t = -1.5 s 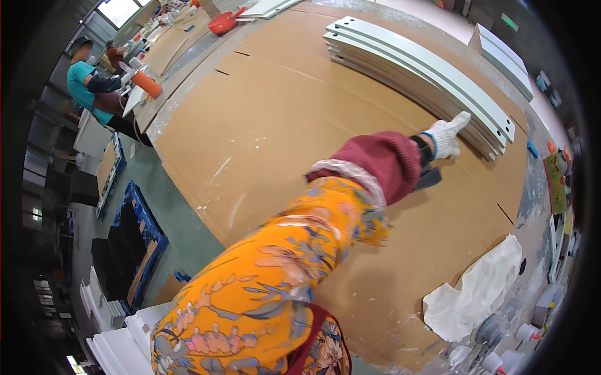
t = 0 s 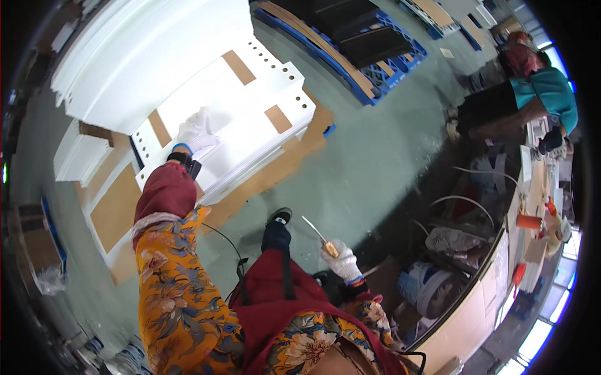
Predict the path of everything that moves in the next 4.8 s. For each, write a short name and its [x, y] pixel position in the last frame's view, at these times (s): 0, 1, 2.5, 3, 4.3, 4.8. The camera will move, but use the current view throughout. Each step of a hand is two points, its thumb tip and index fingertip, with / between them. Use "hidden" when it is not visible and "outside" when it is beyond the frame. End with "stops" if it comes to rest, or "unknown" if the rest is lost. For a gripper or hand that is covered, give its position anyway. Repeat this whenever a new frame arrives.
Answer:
wooden-handled knife: [322, 239] [340, 251] [377, 337] [357, 336] [323, 324] [325, 333]
white slat with end holes: [221, 127] [224, 210] [316, 267] [416, 250] [394, 237] outside
left hand: [216, 137]/[204, 109] [204, 213]/[205, 187] [276, 270]/[297, 240] [389, 238]/[395, 213] [403, 206]/[395, 200] [411, 358]/[418, 358]
right hand: [322, 254]/[325, 243] [337, 266]/[342, 259] [370, 344]/[371, 339] [346, 343]/[349, 337] [311, 328]/[316, 326] [316, 339]/[324, 333]

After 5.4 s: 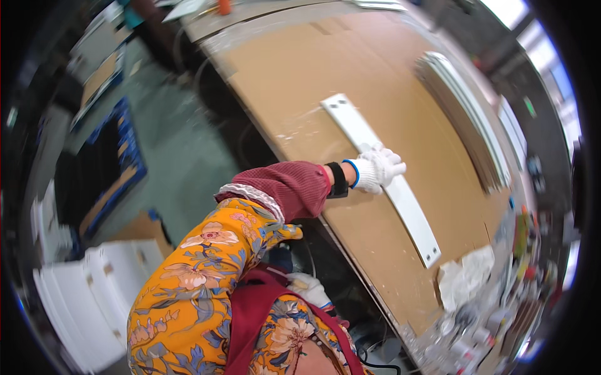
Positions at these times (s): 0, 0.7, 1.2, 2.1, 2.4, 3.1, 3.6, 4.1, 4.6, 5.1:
wooden-handled knife: [241, 268] [212, 258] [155, 250] [179, 248] [190, 256] [204, 272] [235, 277] [216, 288] [261, 271] [282, 278]
white slat with end holes: hidden [119, 301] [117, 304] [154, 334] [160, 335] [119, 258] [134, 245] [131, 217] [230, 201] [392, 183]
left hand: [375, 188]/[397, 169] [125, 301]/[109, 300] [124, 303]/[111, 300] [161, 345]/[152, 336] [169, 348]/[157, 336] [130, 250]/[117, 252] [117, 227]/[123, 230] [142, 217]/[138, 212] [222, 201]/[238, 183] [381, 183]/[404, 180]
right hand: [289, 288]/[290, 276] [220, 265]/[215, 260] [162, 264]/[161, 256] [188, 255]/[187, 252] [198, 262]/[197, 258] [215, 284]/[213, 275] [242, 290]/[244, 281] [221, 303]/[226, 293] [261, 286]/[266, 274] [280, 288]/[284, 278]

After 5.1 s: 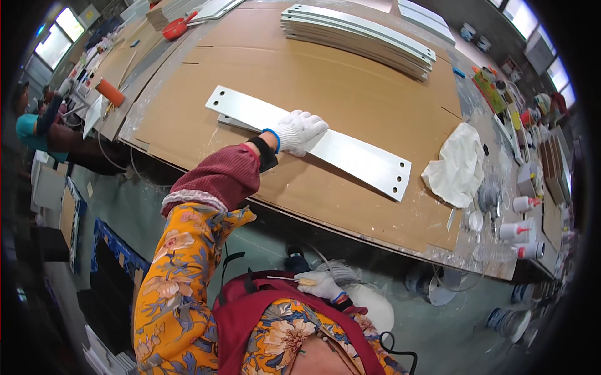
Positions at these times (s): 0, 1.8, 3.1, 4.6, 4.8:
wooden-handled knife: [295, 279] [170, 316] [186, 297] [247, 318] [251, 315]
white slat with end holes: [310, 139] [313, 157] stops
white slat with end holes: hidden outside outside [161, 318] [147, 311]
left hand: [303, 147]/[320, 129] outside outside [146, 305]/[153, 305] [156, 296]/[151, 291]
right hand: [299, 289]/[296, 278] [180, 325]/[178, 318] [206, 307]/[204, 302] [256, 337]/[253, 329] [257, 328]/[255, 318]

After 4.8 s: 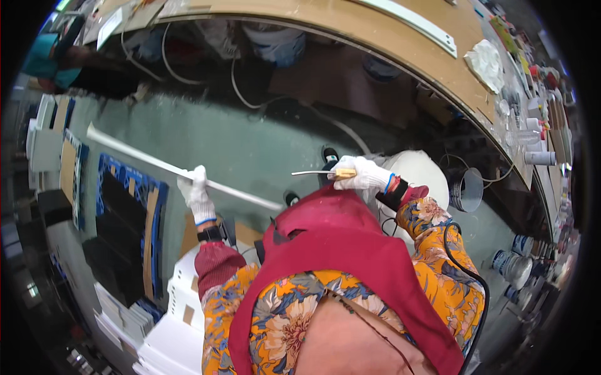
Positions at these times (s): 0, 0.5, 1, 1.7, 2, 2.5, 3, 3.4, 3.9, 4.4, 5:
wooden-handled knife: [330, 172] [342, 149] [363, 135] [365, 132] [364, 135] [367, 137] [368, 133] [365, 135] [324, 157] [284, 179] [229, 231]
white slat with end holes: [193, 176] [357, 12] [396, 12] [399, 14] [394, 13] [389, 10] [388, 12] [386, 10] outside stops
left hand: [199, 168]/[189, 167] [333, 26]/[336, 2] [372, 11]/outside [379, 16]/[385, 4] [381, 16]/[390, 10] [381, 15]/[390, 11] [338, 6]/outside [337, 5]/outside [272, 92]/[251, 72] [238, 304]/[227, 318] [242, 306]/[228, 317]
right hand: [338, 189]/[333, 178] [356, 157]/[347, 148] [371, 144]/[366, 138] [374, 139]/[369, 134] [371, 142]/[366, 134] [373, 143]/[366, 135] [376, 140]/[369, 131] [373, 141]/[365, 133] [362, 133]/[350, 127] [298, 180]/[288, 179] [243, 232]/[237, 225]

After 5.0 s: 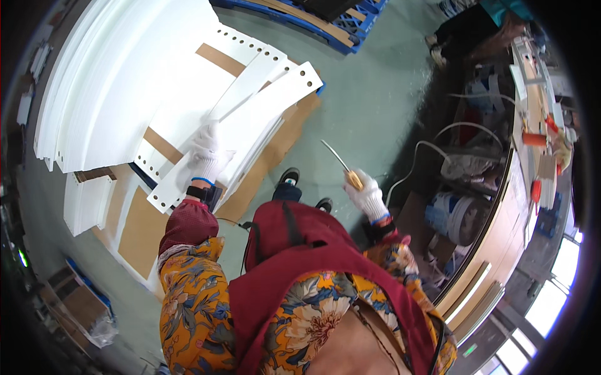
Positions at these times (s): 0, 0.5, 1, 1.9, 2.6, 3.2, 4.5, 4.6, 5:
wooden-handled knife: [346, 168] [375, 184] [398, 215] [397, 247] [391, 263] [391, 271] hidden hidden [368, 237]
white slat with end holes: [230, 131] [239, 175] [252, 211] [358, 139] [367, 124] [458, 230] [461, 305] stops
left hand: [231, 150]/[214, 126] [228, 195]/[219, 171] [247, 225]/[247, 205] [375, 132]/[365, 121] [385, 105]/[368, 103] [448, 228]/[466, 222] [449, 282]/[462, 283] [434, 244]/[447, 234] [239, 142]/[220, 119]
right hand: [345, 187]/[350, 178] [373, 200]/[373, 192] [397, 232]/[394, 223] [391, 263]/[393, 255] [382, 274]/[386, 268] [382, 279]/[385, 273] [379, 284]/[382, 277] [379, 278]/[382, 271] [368, 249]/[368, 239]

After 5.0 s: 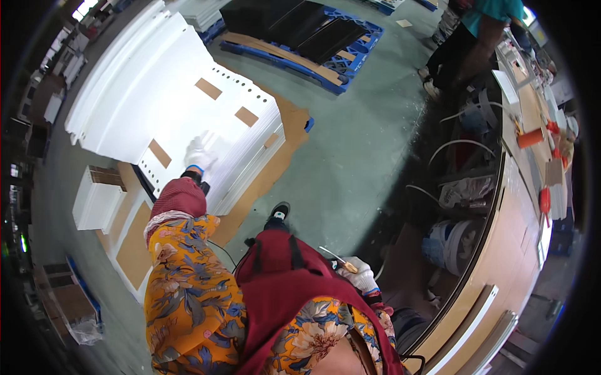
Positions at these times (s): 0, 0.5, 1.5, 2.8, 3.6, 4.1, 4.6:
wooden-handled knife: [341, 260] [310, 224] [383, 240] [351, 292] [365, 300] [365, 306] [365, 311]
white slat with end holes: [208, 145] [201, 136] [246, 212] [381, 148] [404, 174] [458, 346] [446, 354]
left hand: [217, 155]/[204, 136] [207, 144]/[196, 128] [223, 235]/[228, 208] [399, 145]/[388, 138] [420, 175]/[417, 160] [456, 337]/[466, 346] [449, 343]/[454, 349]
right hand: [340, 272]/[341, 262] [309, 235]/[309, 230] [378, 258]/[374, 250] [339, 301]/[346, 299] [352, 307]/[359, 302] [354, 315]/[363, 309] [354, 317]/[362, 313]

